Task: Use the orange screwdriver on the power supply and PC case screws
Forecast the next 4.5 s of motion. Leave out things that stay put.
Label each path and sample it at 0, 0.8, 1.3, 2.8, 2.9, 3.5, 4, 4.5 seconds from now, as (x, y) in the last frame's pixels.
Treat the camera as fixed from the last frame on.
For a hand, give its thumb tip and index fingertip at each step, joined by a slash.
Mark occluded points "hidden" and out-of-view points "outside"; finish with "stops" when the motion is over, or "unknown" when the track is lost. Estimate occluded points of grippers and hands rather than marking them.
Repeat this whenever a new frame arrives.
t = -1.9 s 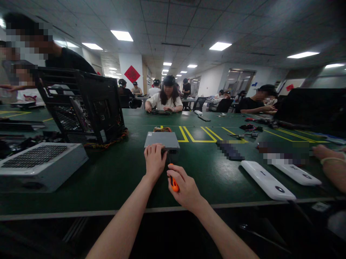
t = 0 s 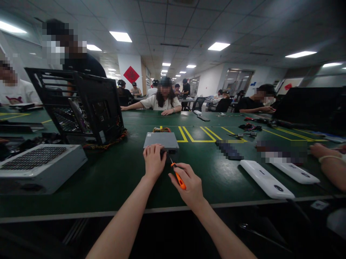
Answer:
orange and black screwdriver: (176, 173) (174, 175) (176, 174) (187, 172) (187, 172) (184, 171) stops
right hand: (174, 176)/(173, 171) (176, 180)/(170, 174) (176, 179)/(172, 175) (187, 177)/(185, 174) (187, 176)/(185, 173) (182, 186)/(179, 178) (183, 188)/(185, 176) (183, 190)/(184, 180)

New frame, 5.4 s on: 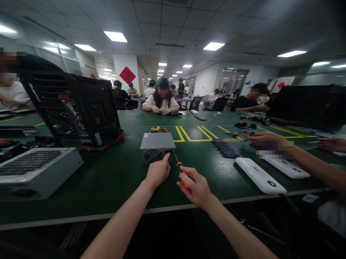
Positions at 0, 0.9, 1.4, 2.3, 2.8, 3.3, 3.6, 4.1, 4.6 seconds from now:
left hand: (168, 164)/(169, 153) (165, 160)/(167, 152) (148, 148)/(142, 141) (169, 159)/(172, 152) (169, 161)/(174, 151) (167, 159)/(172, 153) (164, 160)/(169, 155) (167, 160)/(172, 154) (167, 160)/(173, 151)
right hand: (181, 185)/(179, 178) (178, 177)/(177, 176) (179, 180)/(175, 174) (182, 175)/(180, 170) (180, 175)/(178, 170) (177, 180)/(173, 171) (178, 180)/(178, 170) (184, 172)/(182, 166) (184, 171)/(183, 166)

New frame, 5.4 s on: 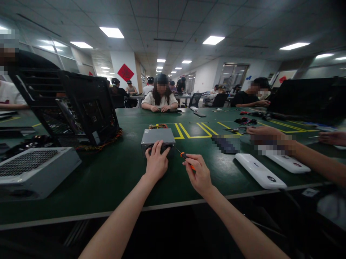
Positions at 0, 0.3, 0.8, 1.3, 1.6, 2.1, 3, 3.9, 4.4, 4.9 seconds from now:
orange and black screwdriver: (186, 159) (185, 159) (180, 163) (178, 162) (177, 164) (176, 163) (175, 166) (177, 164) (178, 163) (180, 160)
right hand: (188, 166)/(185, 162) (186, 167)/(183, 164) (179, 171)/(177, 164) (177, 175)/(173, 171) (176, 176)/(172, 167) (175, 177)/(172, 167) (174, 182)/(170, 171) (177, 175)/(173, 168) (178, 171)/(176, 166) (181, 169)/(177, 166)

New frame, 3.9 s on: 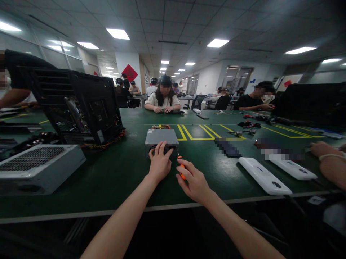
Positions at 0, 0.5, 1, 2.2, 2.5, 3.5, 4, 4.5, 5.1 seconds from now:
left hand: (168, 159)/(174, 150) (168, 159)/(174, 150) (168, 159)/(174, 150) (162, 154)/(164, 142) stops
right hand: (180, 176)/(177, 169) (182, 173)/(180, 168) (185, 170)/(181, 168) (186, 167)/(184, 160) (181, 168)/(183, 160) (181, 172)/(188, 169) (182, 170)/(185, 166) (186, 168)/(186, 162) (183, 173)/(180, 166)

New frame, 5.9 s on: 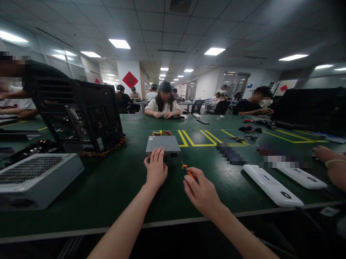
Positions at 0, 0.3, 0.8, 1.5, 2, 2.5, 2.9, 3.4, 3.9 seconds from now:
orange and black screwdriver: (187, 170) (188, 169) (186, 173) (186, 172) (185, 174) (185, 179) (184, 178) (182, 177) (181, 177)
right hand: (188, 183)/(185, 178) (188, 181)/(185, 177) (186, 186)/(182, 181) (185, 188)/(182, 182) (184, 190)/(181, 183) (181, 194)/(183, 181) (180, 195)/(182, 181) (181, 197)/(180, 181) (181, 196)/(177, 181)

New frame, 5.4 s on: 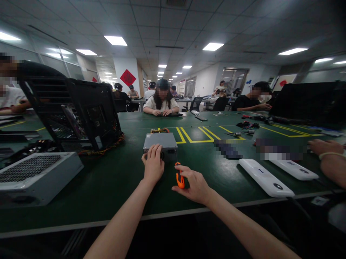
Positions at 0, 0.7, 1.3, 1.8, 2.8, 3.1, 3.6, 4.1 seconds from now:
orange and black screwdriver: (179, 173) (180, 173) (182, 171) (185, 168) (184, 169) (183, 170) (182, 175) (182, 173)
left hand: (160, 160)/(163, 147) (160, 160)/(163, 147) (160, 160)/(162, 147) (162, 163)/(170, 153) (165, 163)/(174, 151) stops
right hand: (176, 189)/(178, 175) (179, 181)/(176, 177) (180, 180)/(178, 174) (184, 177)/(182, 169) (183, 176)/(180, 172) (184, 177)/(181, 173) (181, 175)/(183, 173) (184, 171)/(178, 171)

